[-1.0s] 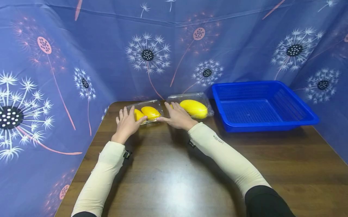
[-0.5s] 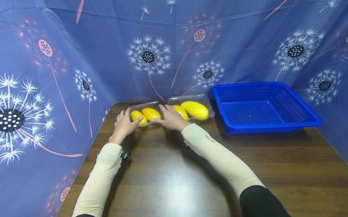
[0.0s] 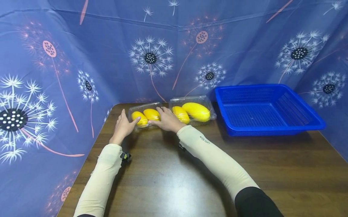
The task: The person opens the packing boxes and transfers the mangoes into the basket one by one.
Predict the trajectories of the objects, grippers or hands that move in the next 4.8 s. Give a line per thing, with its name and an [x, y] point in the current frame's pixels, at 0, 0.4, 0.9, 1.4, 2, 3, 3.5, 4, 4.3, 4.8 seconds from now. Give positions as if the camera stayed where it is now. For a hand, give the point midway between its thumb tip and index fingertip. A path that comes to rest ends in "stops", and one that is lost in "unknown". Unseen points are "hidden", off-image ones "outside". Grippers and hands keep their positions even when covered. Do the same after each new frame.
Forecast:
right hand: [155, 114] [154, 116] [154, 117] [155, 115] [158, 115] [156, 115] [156, 114] [158, 113] [162, 114] [168, 116]

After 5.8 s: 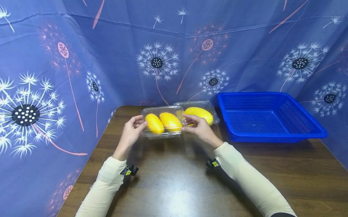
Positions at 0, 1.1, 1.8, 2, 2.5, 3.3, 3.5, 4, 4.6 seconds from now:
clear plastic clamshell box of two mangoes: [163, 122] [180, 137] [184, 142] [184, 143] stops
left hand: [147, 120] [164, 136] [169, 141] [169, 142] [171, 144] [171, 145] [172, 145] [170, 146] [169, 152]
right hand: [185, 123] [204, 141] [207, 147] [207, 148] [208, 149] [208, 151] [208, 152] [210, 159] [209, 161]

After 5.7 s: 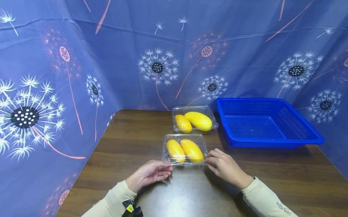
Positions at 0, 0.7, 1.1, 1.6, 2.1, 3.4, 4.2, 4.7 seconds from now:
left hand: [173, 167] [182, 167] [189, 167] [196, 167] [203, 167] stops
right hand: [210, 165] [210, 163] [208, 165] [208, 165] [208, 164] [209, 161] stops

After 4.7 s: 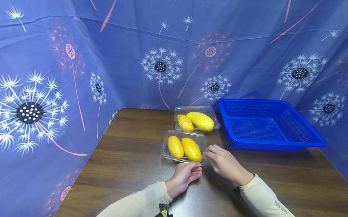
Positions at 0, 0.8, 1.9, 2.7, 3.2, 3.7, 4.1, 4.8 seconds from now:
left hand: [204, 166] [202, 165] [195, 163] [183, 162] stops
right hand: [210, 158] [210, 159] [211, 159] [212, 160] [209, 164] [201, 163] [196, 163] [190, 158]

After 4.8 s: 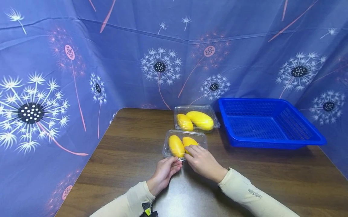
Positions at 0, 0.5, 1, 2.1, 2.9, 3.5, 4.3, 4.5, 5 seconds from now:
left hand: [181, 160] [181, 160] [182, 160] [182, 163] [184, 163] [186, 165] [180, 164] [178, 163] [172, 160]
right hand: [190, 157] [191, 157] [191, 154] [194, 140] [200, 138] [203, 136] stops

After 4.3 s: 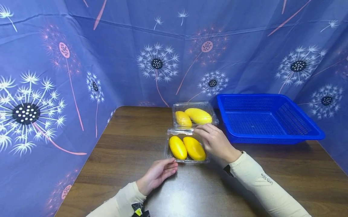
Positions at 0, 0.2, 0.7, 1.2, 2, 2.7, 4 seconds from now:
left hand: [178, 161] [176, 160] [171, 157] [168, 150] [171, 146] [172, 147] [171, 151]
right hand: [201, 134] [201, 134] [201, 134] [200, 134] [200, 133] [201, 125] [198, 108]

